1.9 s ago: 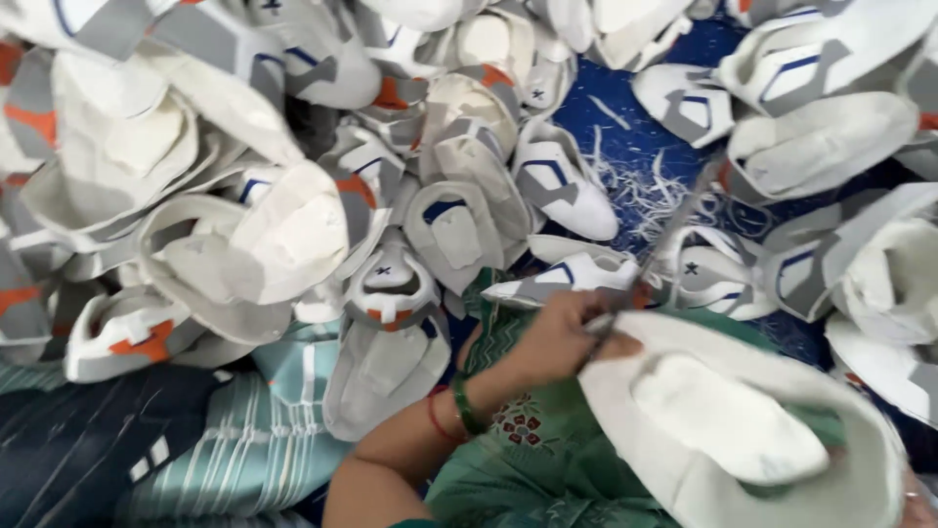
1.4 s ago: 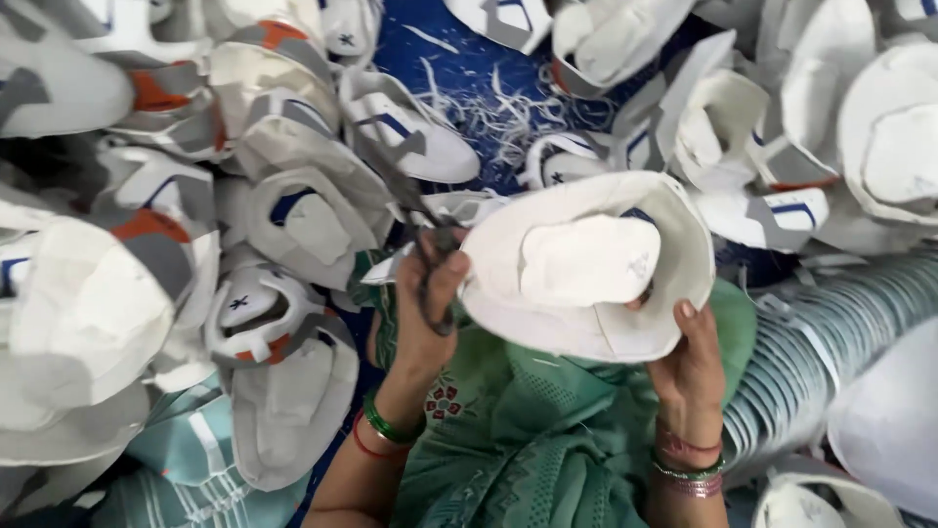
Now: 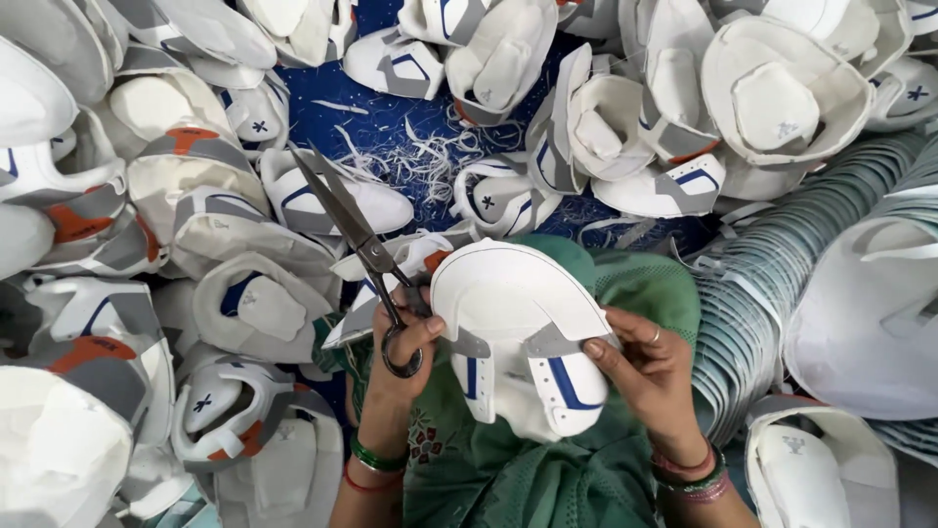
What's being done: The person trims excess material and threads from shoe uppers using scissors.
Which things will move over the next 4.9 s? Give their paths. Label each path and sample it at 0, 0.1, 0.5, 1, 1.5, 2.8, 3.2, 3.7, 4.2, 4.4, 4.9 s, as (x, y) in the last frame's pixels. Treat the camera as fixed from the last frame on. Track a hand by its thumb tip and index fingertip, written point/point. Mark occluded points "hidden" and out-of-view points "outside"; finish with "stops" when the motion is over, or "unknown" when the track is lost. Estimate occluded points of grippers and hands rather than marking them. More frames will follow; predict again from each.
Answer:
large metal scissors: (375, 257) (369, 253) (358, 235) (295, 292) (244, 307) (505, 292) (388, 274) (475, 297) (448, 344) (462, 350) (477, 341)
white and grey shoe upper with orange heel: (520, 334) (523, 339) (465, 337) hidden hidden hidden hidden hidden hidden hidden hidden
white and grey shoe upper with orange heel: (393, 276) (393, 276) (402, 276) (414, 275) (374, 214) (486, 203) stops
white and grey shoe upper with orange heel: hidden hidden hidden hidden hidden (662, 58) (557, 307) (542, 317) (540, 295) stops
left hand: (434, 321)/(426, 302) (435, 322)/(430, 302) (350, 290)/(368, 250) (339, 296)/(313, 271) (348, 307)/(306, 260) (535, 347)/(538, 328) (459, 318)/(444, 303) (491, 342)/(475, 328) (407, 380)/(407, 346) (410, 378)/(416, 342) (421, 356)/(430, 335)
right hand: (594, 349)/(596, 313) (596, 352)/(599, 315) (592, 344)/(582, 305) (579, 352)/(569, 313) (581, 344)/(584, 304) (716, 149)/(726, 95) (614, 345)/(597, 322) (558, 369)/(558, 350) (585, 342)/(581, 326) (570, 326)/(565, 317) (643, 297)/(656, 282)

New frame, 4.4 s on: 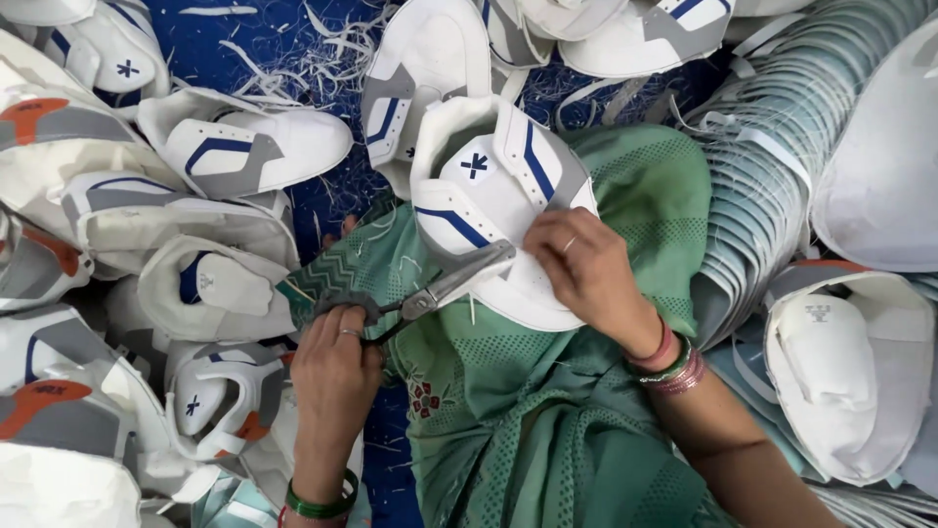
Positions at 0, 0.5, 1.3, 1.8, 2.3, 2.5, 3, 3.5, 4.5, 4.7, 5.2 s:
large metal scissors: (418, 304) (430, 293) (416, 290) (353, 237) (391, 239) (379, 280) (405, 264) (392, 293) (368, 306) (359, 311) (373, 318)
white and grey shoe upper with orange heel: (501, 213) (503, 217) (503, 217) (488, 232) (513, 249) (611, 214) (520, 228) (497, 211) (482, 214) (464, 228) (470, 222)
left hand: (365, 349)/(358, 311) (368, 326)/(372, 300) (371, 325)/(370, 304) (401, 272)/(374, 268) (446, 275)/(414, 258) (459, 315)/(410, 281) (459, 299)/(436, 291) (395, 352)/(364, 313) (298, 332)/(299, 310) (294, 338)/(290, 318) (316, 355)/(314, 339)
right hand: (536, 257)/(529, 248) (624, 204)/(639, 182) (578, 220)/(573, 218) (497, 253)/(496, 235) (508, 282)/(514, 233) (601, 246)/(610, 219) (631, 242)/(628, 235) (486, 242)/(480, 234) (484, 227)/(474, 222) (520, 222)/(478, 234) (486, 253)/(484, 247)

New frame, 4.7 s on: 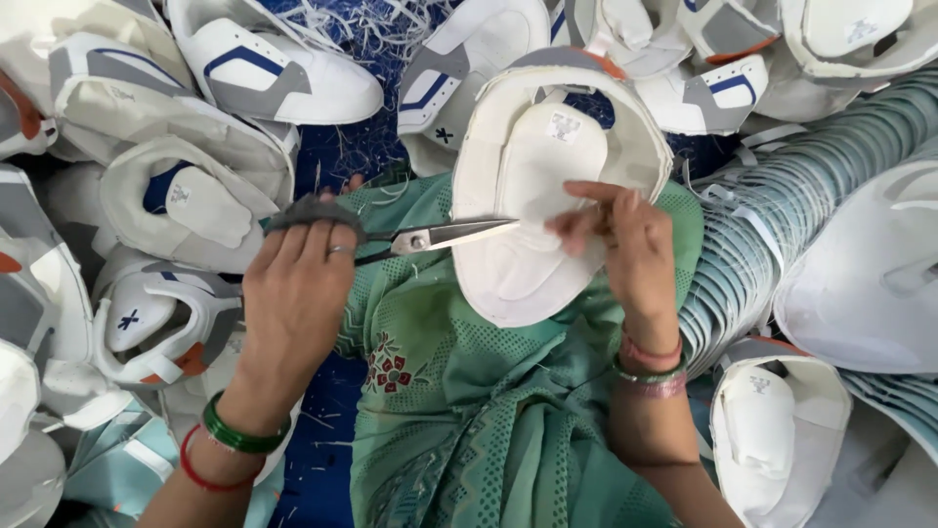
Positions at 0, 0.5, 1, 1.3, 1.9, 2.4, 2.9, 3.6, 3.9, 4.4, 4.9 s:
large metal scissors: (412, 241) (416, 255) (417, 237) (421, 188) (417, 146) (456, 196) (489, 243) (555, 250) (569, 220) (393, 250) (489, 312)
white and grey shoe upper with orange heel: (554, 186) (548, 187) (571, 182) (558, 190) (600, 237) (630, 224) (672, 198) (647, 208) (647, 213) (651, 204) (674, 209)
left hand: (336, 248)/(340, 226) (347, 275)/(350, 257) (349, 271)/(351, 248) (474, 243)/(450, 219) (468, 259)/(446, 221) (542, 297)/(519, 250) (560, 320)/(542, 289) (603, 343)/(594, 274) (613, 309)/(598, 271) (452, 305)/(435, 271) (492, 392)/(507, 335)
right hand: (612, 196)/(569, 196) (550, 223)/(551, 216) (561, 212)/(563, 213) (576, 384)/(577, 375) (653, 267)/(703, 239) (710, 235)/(716, 210) (668, 288)/(688, 241) (726, 264)/(693, 223) (631, 325)/(653, 254) (778, 270)/(754, 213) (774, 301)/(766, 245)

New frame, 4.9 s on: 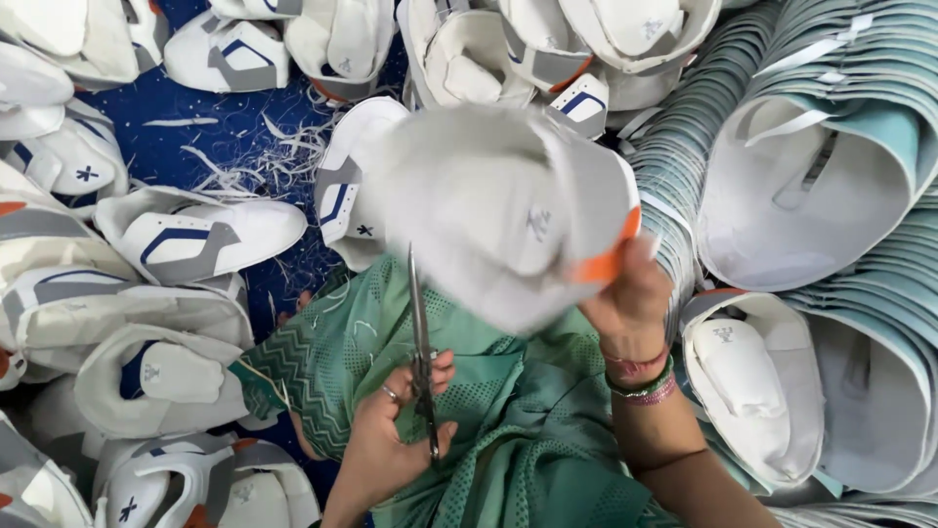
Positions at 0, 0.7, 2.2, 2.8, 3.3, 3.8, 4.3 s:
large metal scissors: (421, 359) (374, 414) (477, 377) (477, 362) (471, 375) (462, 362) (457, 350)
white and grey shoe upper with orange heel: (506, 213) (549, 264) (502, 228) (481, 224) (479, 262) (488, 212) (489, 192)
left hand: (451, 428)/(443, 372) (441, 439)/(430, 399) (470, 470)/(481, 408) (482, 438)/(490, 398) (470, 448)/(482, 414) (475, 433)/(465, 382) (466, 433)/(441, 381)
right hand: (617, 248)/(591, 208) (651, 234)/(623, 201) (599, 250)/(560, 204) (555, 283)/(525, 225) (562, 252)/(516, 247) (532, 295)/(516, 249) (529, 309)/(513, 274)

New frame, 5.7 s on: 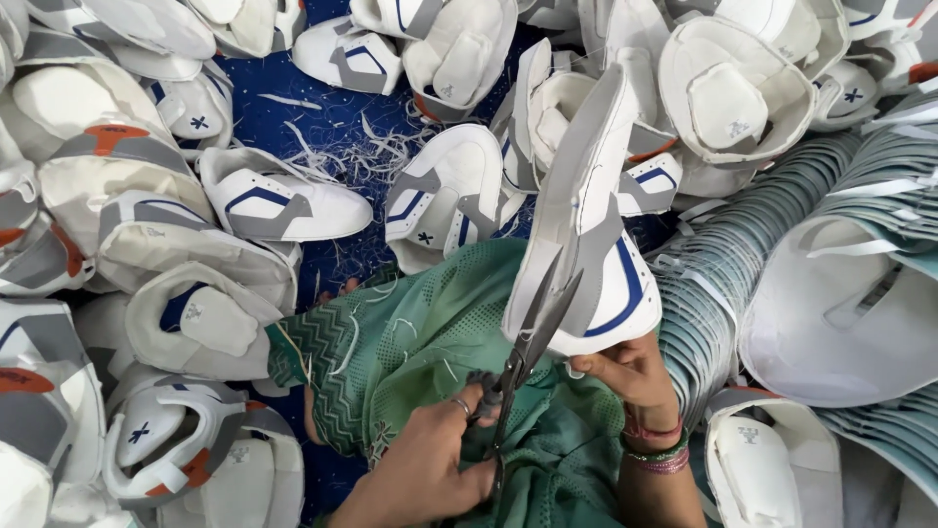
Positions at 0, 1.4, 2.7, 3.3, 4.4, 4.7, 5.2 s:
large metal scissors: (520, 352) (530, 365) (519, 358) (487, 331) (460, 304) (503, 339) (539, 393)
white and grey shoe upper with orange heel: (583, 235) (594, 259) (586, 262) (607, 270) (584, 233) (599, 255) (608, 254)
left hand: (497, 458)/(487, 415) (485, 446)/(481, 423) (500, 450)/(502, 385) (468, 402)/(438, 349) (515, 361)/(498, 333) (533, 404)/(520, 378) (529, 487)/(546, 444)
right hand: (579, 362)/(581, 320) (639, 347)/(610, 289) (564, 356)/(564, 324) (575, 347)/(592, 313) (602, 302)/(605, 255) (609, 292)/(618, 255) (618, 299)/(632, 261)

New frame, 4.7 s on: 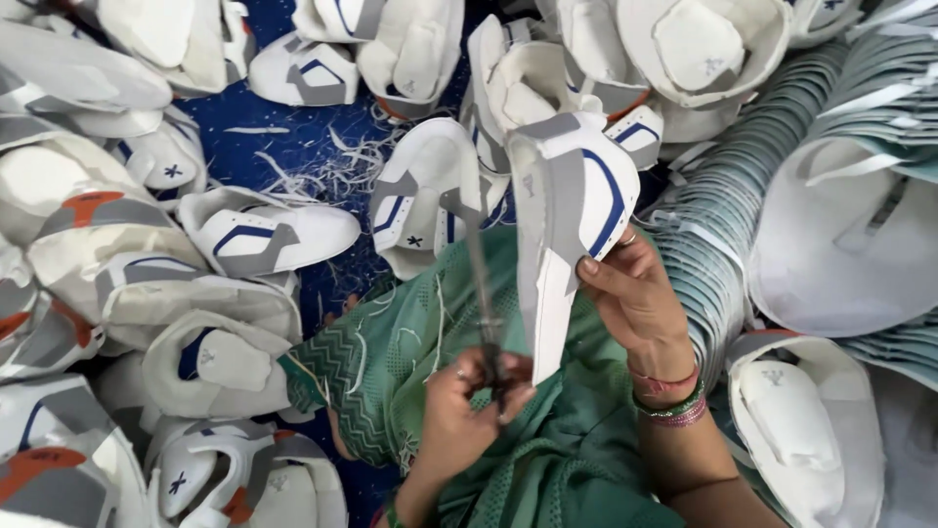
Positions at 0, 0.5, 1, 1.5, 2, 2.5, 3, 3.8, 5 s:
large metal scissors: (488, 330) (534, 376) (529, 377) (523, 373) (508, 351) (488, 334) (418, 313) (446, 332) (473, 339)
white and grey shoe upper with orange heel: (569, 227) (577, 225) (576, 226) (583, 222) (568, 228) (578, 211) (583, 251) (572, 232) (576, 224)
left hand: (528, 389)/(512, 366) (537, 471)/(548, 426) (537, 463)/(547, 413) (520, 475)/(532, 420) (523, 433)/(527, 393) (517, 409)/(514, 390) (495, 371)/(456, 318) (490, 371)/(484, 346) (460, 392)/(453, 366)
right hand: (585, 263)/(588, 225) (596, 269)/(603, 228) (581, 285)/(591, 234) (584, 290)/(594, 250) (565, 309)/(569, 272) (563, 300)/(571, 262) (624, 321)/(618, 255) (596, 321)/(618, 244) (568, 314)/(600, 242)

